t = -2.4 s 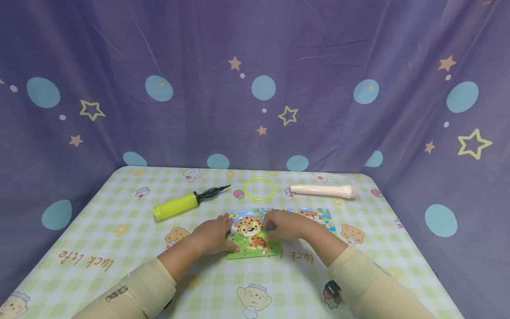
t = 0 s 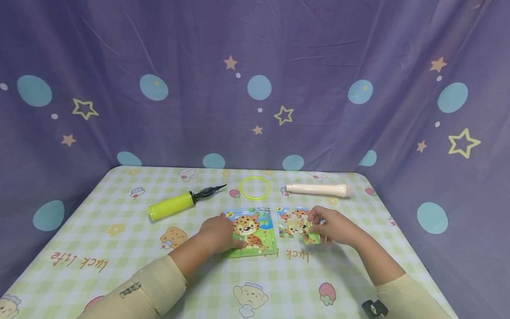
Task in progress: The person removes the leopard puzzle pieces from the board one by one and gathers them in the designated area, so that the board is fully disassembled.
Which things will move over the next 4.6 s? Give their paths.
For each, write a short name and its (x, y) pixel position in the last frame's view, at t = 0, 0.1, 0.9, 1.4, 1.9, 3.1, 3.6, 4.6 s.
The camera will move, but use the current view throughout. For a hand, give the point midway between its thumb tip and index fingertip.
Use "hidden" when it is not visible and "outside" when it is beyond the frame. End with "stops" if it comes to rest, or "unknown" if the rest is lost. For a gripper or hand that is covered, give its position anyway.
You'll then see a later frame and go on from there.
green corner puzzle piece with leopard tail: (312, 234) (316, 238) (330, 248) stops
puzzle piece with leopard body: (251, 246) (251, 246) (251, 246) (251, 246) (251, 246) (251, 245) (252, 243) (294, 232)
right hand: (303, 226) (308, 228) (322, 238) (323, 240) (302, 224) (245, 247) (242, 244) (282, 227)

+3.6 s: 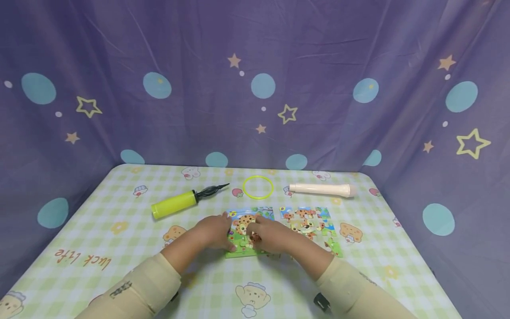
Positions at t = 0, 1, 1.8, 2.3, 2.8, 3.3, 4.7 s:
puzzle piece with leopard body: (254, 243) (297, 232) (313, 248) stops
right hand: (244, 244) (285, 227) (303, 242) (302, 243) (301, 239) (265, 229) (231, 234)

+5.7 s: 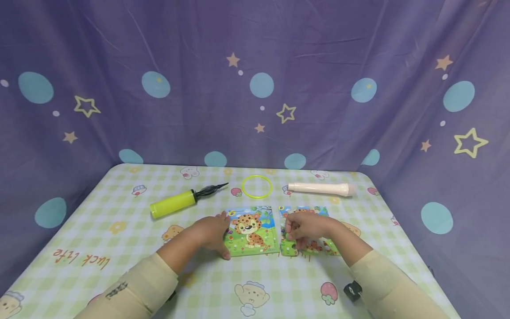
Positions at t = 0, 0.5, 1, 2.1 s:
right hand: (282, 236) (285, 237) (284, 235) (290, 213)

